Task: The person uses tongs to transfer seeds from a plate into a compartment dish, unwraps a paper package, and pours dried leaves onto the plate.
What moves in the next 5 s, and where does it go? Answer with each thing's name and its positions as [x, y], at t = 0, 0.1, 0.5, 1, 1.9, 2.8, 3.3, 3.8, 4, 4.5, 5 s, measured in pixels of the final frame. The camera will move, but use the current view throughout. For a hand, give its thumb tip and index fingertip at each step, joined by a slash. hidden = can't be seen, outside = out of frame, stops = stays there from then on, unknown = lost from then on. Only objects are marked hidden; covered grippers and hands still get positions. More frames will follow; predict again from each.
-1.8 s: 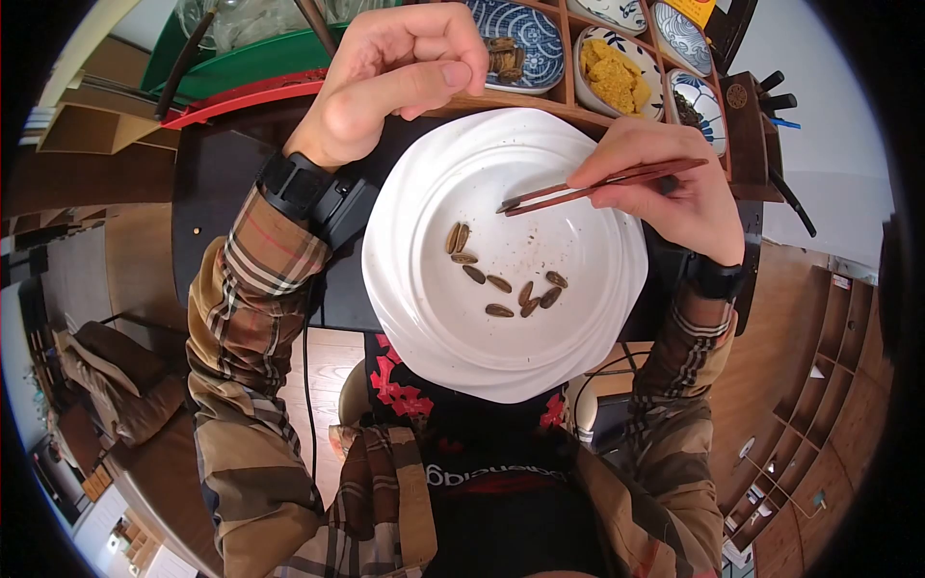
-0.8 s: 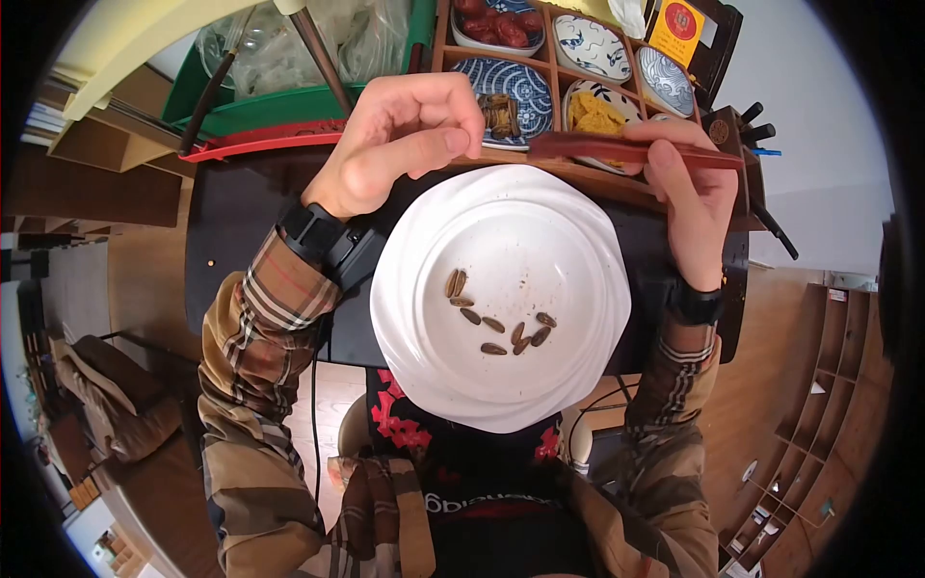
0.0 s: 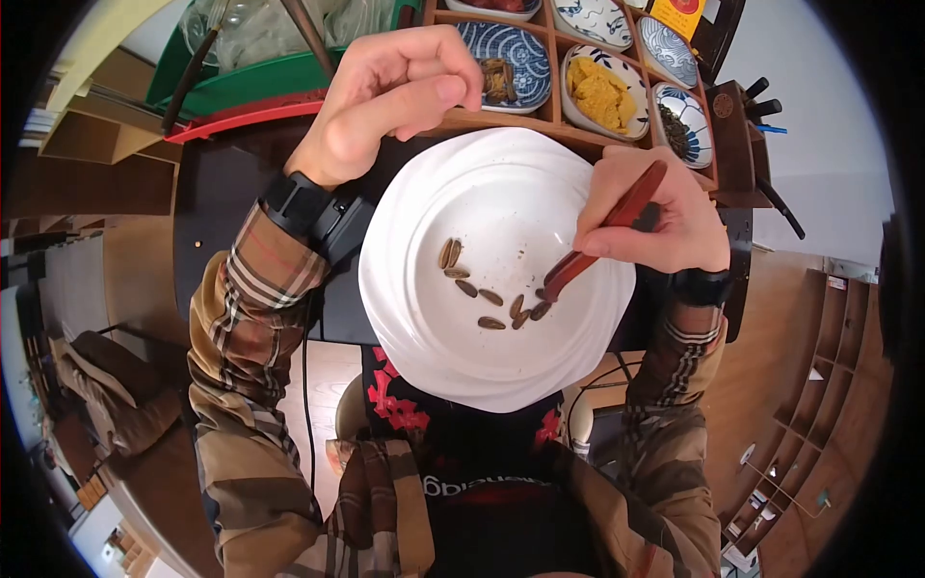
reddish wooden tongs: [607, 228] [603, 216] [613, 229] [600, 207] [592, 206] [577, 254] [568, 229] [569, 207] [589, 215] [583, 204] [591, 196]
sunflower seed: [543, 293] [532, 284] [531, 282] [505, 258] [498, 249] hidden hidden hidden hidden hidden hidden
sunflower seed: [454, 253] [454, 253] [454, 253] [454, 253] [454, 253] [454, 253] [454, 253] [454, 253] [490, 254] [485, 221] [483, 224]
right hand: [592, 241]/[592, 232] [588, 226]/[585, 218] [596, 240]/[596, 231] [581, 230]/[577, 216] [584, 224]/[572, 210] [578, 261]/[559, 236] [573, 244]/[550, 216] [580, 242]/[555, 208] [587, 232]/[566, 201] [581, 227]/[565, 205] [588, 207]/[571, 195]

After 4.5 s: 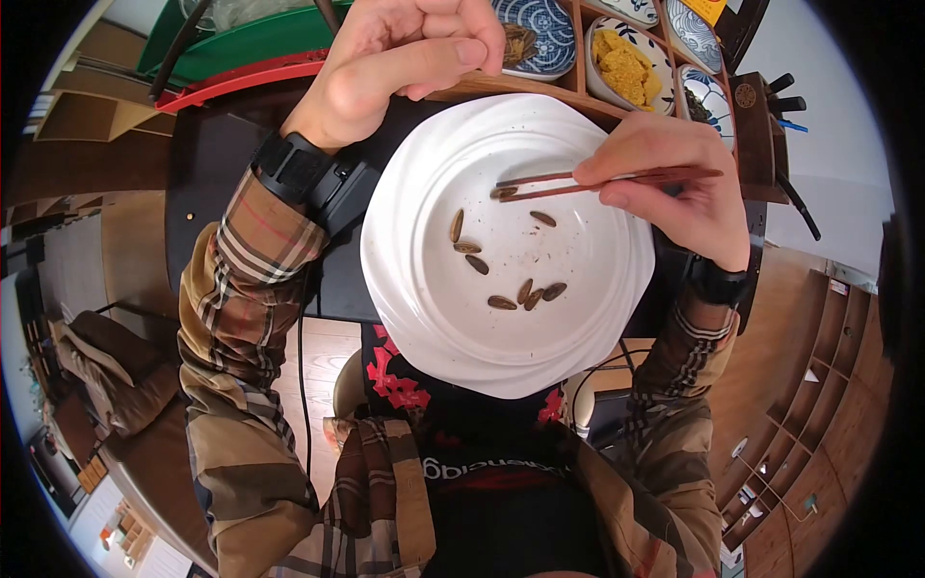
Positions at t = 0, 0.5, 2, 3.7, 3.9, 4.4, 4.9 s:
reddish wooden tongs: [610, 181] [620, 173] [622, 167] [647, 197] [642, 198] [644, 167] [629, 185]
sunflower seed: [543, 218] [543, 218] [543, 218] [543, 218] [541, 217] [541, 192] [533, 196]
right hand: [607, 206]/[591, 180] [615, 184]/[598, 170] [623, 173]/[606, 164] [623, 196]/[626, 192] [618, 200]/[621, 194] [625, 170]/[621, 160] [612, 192]/[607, 182]

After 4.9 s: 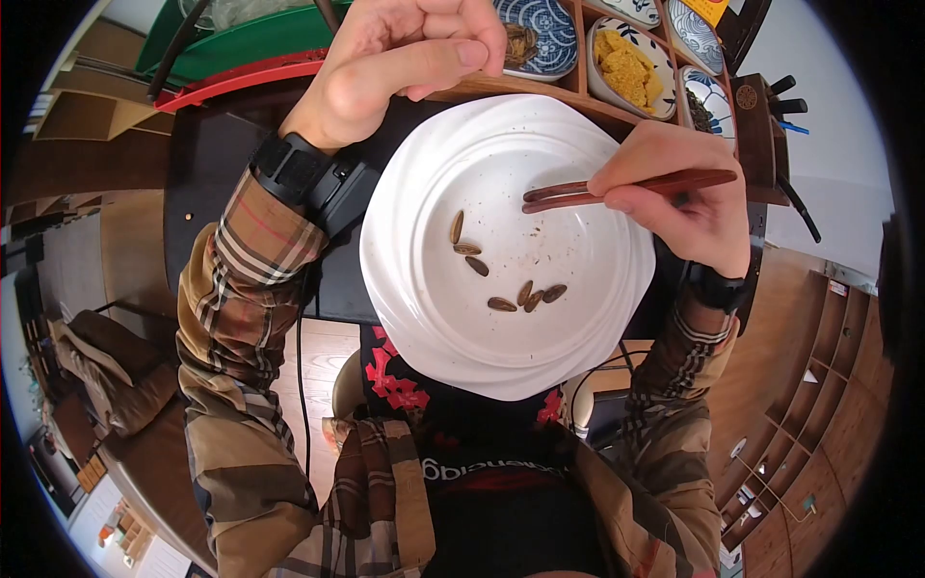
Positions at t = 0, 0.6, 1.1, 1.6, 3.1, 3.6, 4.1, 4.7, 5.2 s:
reddish wooden tongs: [630, 188] [639, 183] [650, 160] [659, 127] [594, 202] [614, 183] [621, 183] [609, 189] [620, 169]
sunflower seed: [533, 198] [535, 205] [531, 170] hidden hidden hidden hidden hidden hidden
sunflower seed: [467, 249] [467, 249] [467, 249] [467, 249] [480, 220] [514, 207] [508, 204] [502, 207] [507, 190]
right hand: [613, 195]/[608, 185] [625, 190]/[621, 183] [655, 154]/[636, 130] [682, 107]/[661, 84] [602, 218]/[583, 180] [619, 194]/[607, 171] [619, 186]/[612, 174] [612, 203]/[599, 184] [624, 180]/[612, 163]

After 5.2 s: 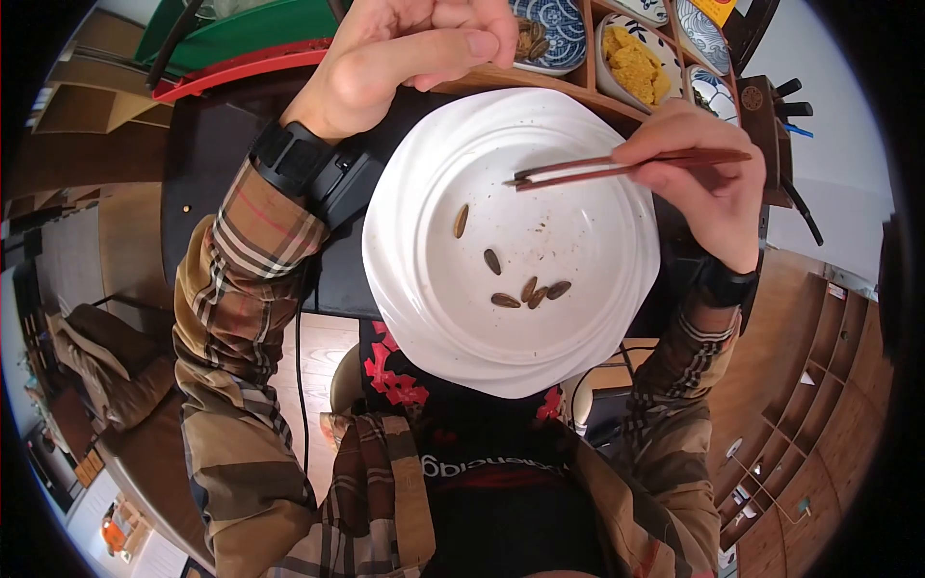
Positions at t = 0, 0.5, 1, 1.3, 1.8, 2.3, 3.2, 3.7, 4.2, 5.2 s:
reddish wooden tongs: [632, 165] [680, 72] [602, 242] [622, 176] [640, 201] [659, 178] [651, 187] [692, 77] [594, 199] [605, 195]
sunflower seed: [493, 262] [493, 262] [493, 256] [542, 220] [534, 223] [545, 193] [544, 195] hidden hidden hidden
sunflower seed: [461, 220] [461, 220] [461, 220] [461, 220] [461, 220] [461, 220] [461, 220] [461, 220] [461, 220] [485, 210]
right hand: [635, 176]/[624, 158] [705, 86]/[695, 57] [617, 266]/[601, 225] [619, 203]/[607, 179] [639, 207]/[634, 194] [647, 181]/[644, 173] [639, 196]/[637, 187] [720, 94]/[707, 60] [618, 216]/[598, 177] [617, 215]/[597, 174]

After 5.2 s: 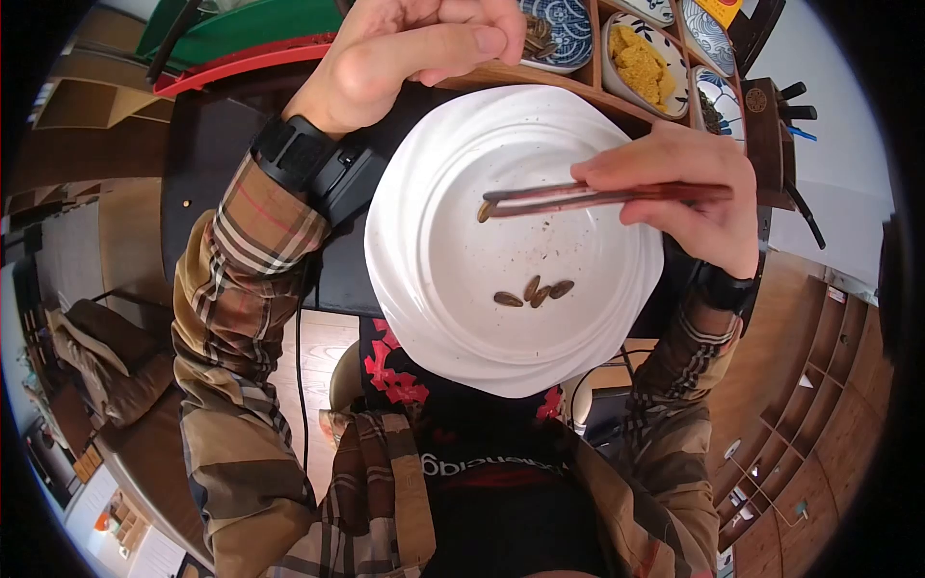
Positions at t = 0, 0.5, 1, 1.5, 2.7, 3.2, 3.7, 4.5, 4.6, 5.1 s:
reddish wooden tongs: [608, 195] [615, 179] [655, 135] [679, 138] [647, 185] [641, 181] [631, 174] [615, 181] [614, 180] [691, 93]
sunflower seed: [487, 208] [500, 194] [521, 131] hidden hidden hidden hidden hidden hidden hidden
sunflower seed: [561, 289] [561, 289] [561, 289] [561, 289] [561, 289] [521, 198] [516, 196] [498, 198] [498, 198] hidden
right hand: [620, 216]/[601, 173] [624, 199]/[603, 170] [668, 149]/[652, 118] [717, 116]/[687, 98] [638, 178]/[630, 174] [641, 184]/[625, 170] [637, 188]/[619, 167] [627, 193]/[605, 176] [628, 198]/[606, 178] [721, 97]/[697, 75]

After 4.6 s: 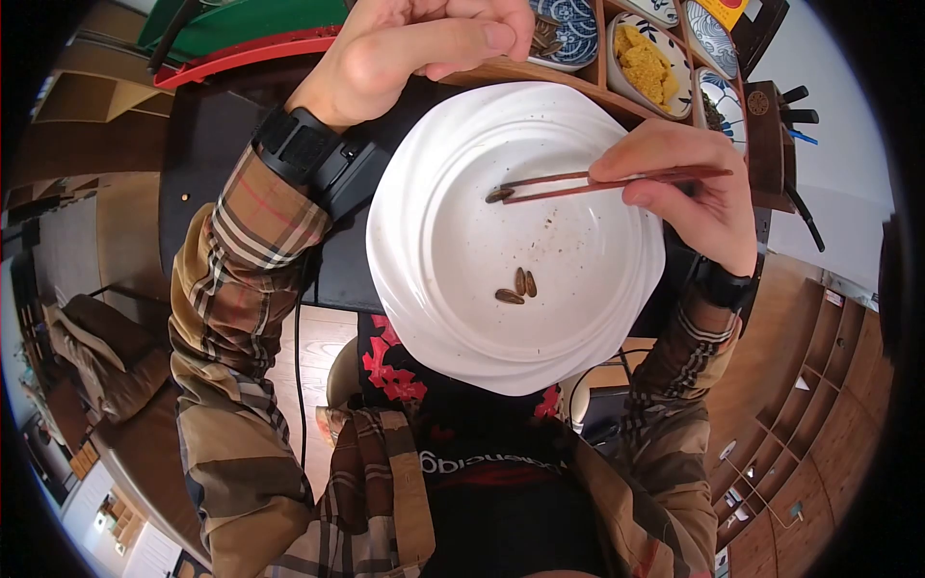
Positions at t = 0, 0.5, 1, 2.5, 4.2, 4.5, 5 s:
reddish wooden tongs: [617, 179] [694, 94] [653, 184] [624, 246] [597, 239] [606, 199] [585, 216]
sunflower seed: [509, 296] [509, 296] [509, 296] [509, 296] [509, 296] [509, 296] [467, 223]
sunflower seed: [519, 282] [519, 282] [519, 282] [522, 310] [485, 263] stops
sunflower seed: [530, 283] [530, 283] [530, 283] [549, 286] [561, 271] stops
right hand: [631, 197]/[609, 177] [724, 100]/[700, 77] [669, 179]/[651, 163] [624, 268]/[610, 228] [616, 291]/[591, 236] [628, 248]/[600, 192] [609, 266]/[575, 211]

